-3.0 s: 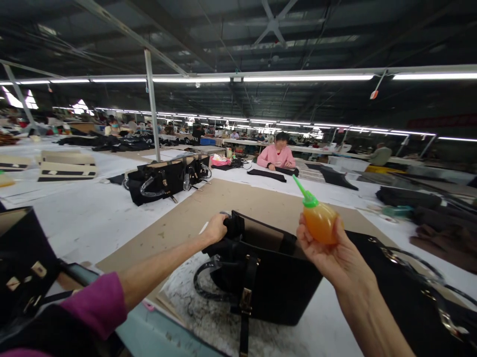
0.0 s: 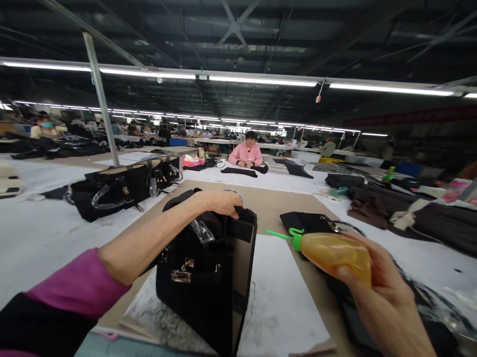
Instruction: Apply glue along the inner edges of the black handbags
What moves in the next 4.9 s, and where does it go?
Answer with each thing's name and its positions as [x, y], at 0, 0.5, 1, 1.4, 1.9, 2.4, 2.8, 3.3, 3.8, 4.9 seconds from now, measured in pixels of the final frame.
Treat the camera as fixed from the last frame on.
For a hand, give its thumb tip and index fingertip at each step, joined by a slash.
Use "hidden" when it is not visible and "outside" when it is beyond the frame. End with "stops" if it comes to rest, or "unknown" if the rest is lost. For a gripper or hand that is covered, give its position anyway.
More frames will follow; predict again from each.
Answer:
amber glue bottle with green nozzle: [334, 255] [317, 236] [321, 243] [315, 250] [313, 262] [304, 293] [298, 315] [294, 335] [291, 346] [282, 288]
black handbag with gold clasps: [207, 273] [209, 274] [209, 277] [210, 275] [211, 275] [211, 275] [213, 273] [215, 275] [207, 273] [191, 269]
left hand: [235, 219]/[234, 219] [237, 222]/[236, 223] [238, 224]/[237, 225] [239, 225]/[238, 225] [241, 227]/[238, 227] [241, 228]/[239, 226] [242, 230]/[240, 228] [242, 233]/[240, 232] [233, 225]/[230, 223] [200, 253]/[212, 244]
right hand: [334, 262]/[345, 233] [316, 244]/[325, 220] [319, 253]/[327, 227] [316, 257]/[323, 234] [314, 269]/[318, 246] [307, 300]/[309, 276] [298, 323]/[302, 297] [295, 341]/[297, 314] [293, 351]/[293, 325] [281, 290]/[287, 274]

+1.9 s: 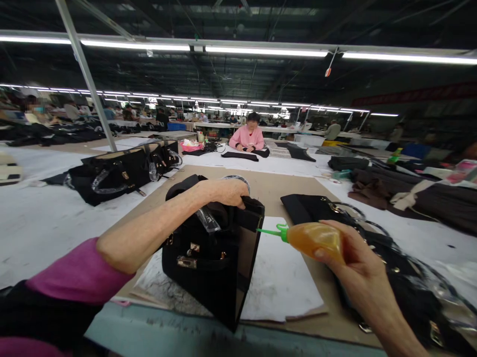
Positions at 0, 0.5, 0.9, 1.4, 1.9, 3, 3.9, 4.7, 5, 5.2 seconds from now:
amber glue bottle with green nozzle: [315, 240] [304, 268] [297, 287] [292, 304] [288, 313] [282, 264] [282, 275] [278, 282] [275, 288] [275, 293]
black handbag with gold clasps: [212, 253] [213, 253] [214, 251] [216, 254] [208, 252] [191, 248] [181, 271] [184, 274] [182, 277] [183, 278]
left hand: [241, 209]/[238, 208] [241, 209]/[240, 207] [242, 211]/[241, 209] [243, 214]/[241, 213] [234, 206]/[230, 204] [200, 233]/[212, 225] [184, 285]/[204, 263] [189, 281]/[205, 262] stops
right hand: [315, 247]/[321, 225] [306, 275]/[310, 253] [297, 294]/[300, 271] [293, 309]/[295, 286] [291, 317]/[291, 295] [281, 266]/[286, 251] [282, 266]/[282, 267] [278, 273]/[275, 273] [277, 279]/[272, 276] [278, 284]/[272, 280]

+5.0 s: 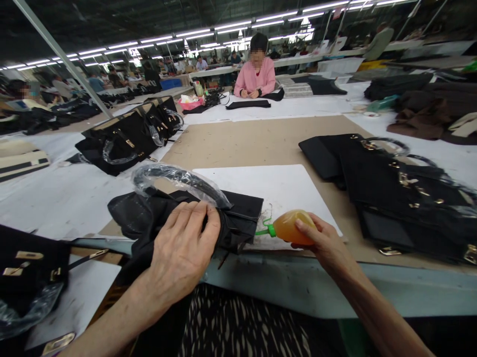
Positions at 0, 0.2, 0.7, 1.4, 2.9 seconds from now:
amber glue bottle with green nozzle: [294, 227] [293, 231] [300, 240] [297, 246] [297, 221]
black handbag with gold clasps: [192, 226] [192, 227] [192, 229] [192, 228] [201, 197]
left hand: [201, 228]/[215, 210] [202, 228]/[215, 209] [202, 230]/[215, 212] [203, 227]/[217, 209] [212, 182]/[222, 176]
right hand: [296, 220]/[290, 217] [297, 224]/[289, 221] [303, 231]/[293, 228] [299, 238]/[293, 233] [293, 219]/[300, 212]

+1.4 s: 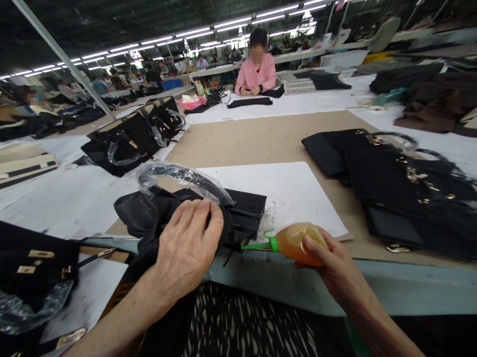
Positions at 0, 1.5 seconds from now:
amber glue bottle with green nozzle: [301, 244] [301, 219]
black handbag with gold clasps: [195, 226] [204, 195]
left hand: [207, 225]/[220, 207] [214, 180]/[225, 174]
right hand: [304, 236]/[297, 231] [297, 217]/[304, 210]

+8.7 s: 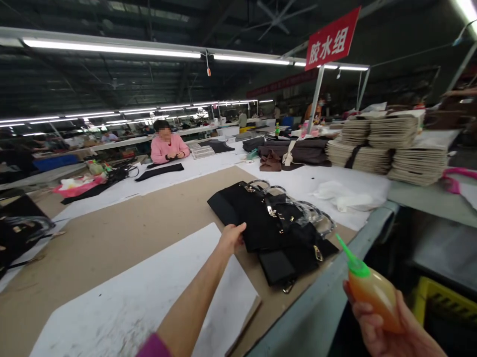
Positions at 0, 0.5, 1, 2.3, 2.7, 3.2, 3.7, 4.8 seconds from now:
amber glue bottle with green nozzle: [374, 296] [380, 301] [379, 292] [224, 254] [201, 244] [156, 240] [126, 249] [112, 248]
black handbag with gold clasps: [267, 220] [269, 217] [232, 225] outside outside [97, 356] outside [119, 303]
left hand: [246, 226]/[243, 229] [257, 218]/[249, 215] [208, 234]/[210, 228] [112, 279]/[134, 253] [144, 312]/[160, 273] [110, 294]/[142, 270] outside/[37, 297] [124, 284]/[89, 283]
right hand: [382, 298]/[365, 284] [382, 297]/[360, 283] [384, 297]/[355, 273] [231, 244]/[208, 246] [211, 228]/[184, 233] [159, 224]/[153, 228] [121, 236]/[132, 228] [107, 232]/[120, 229]

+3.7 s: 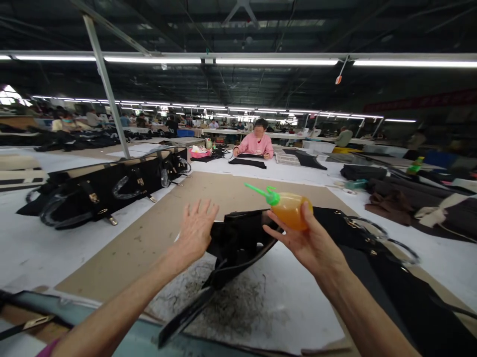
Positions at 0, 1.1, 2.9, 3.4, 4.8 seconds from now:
amber glue bottle with green nozzle: [291, 211] [279, 205] [363, 274] [342, 245] [333, 244]
black handbag with gold clasps: [238, 246] [233, 238] [201, 274] [218, 266] [217, 267]
left hand: [198, 228]/[214, 206] [241, 229]/[219, 214] [223, 223]/[222, 225] [241, 229]/[241, 231] [240, 231]/[242, 234]
right hand: [303, 202]/[291, 199] [290, 194]/[281, 196] [383, 269]/[355, 256] [347, 253]/[348, 224] [335, 249]/[337, 225]

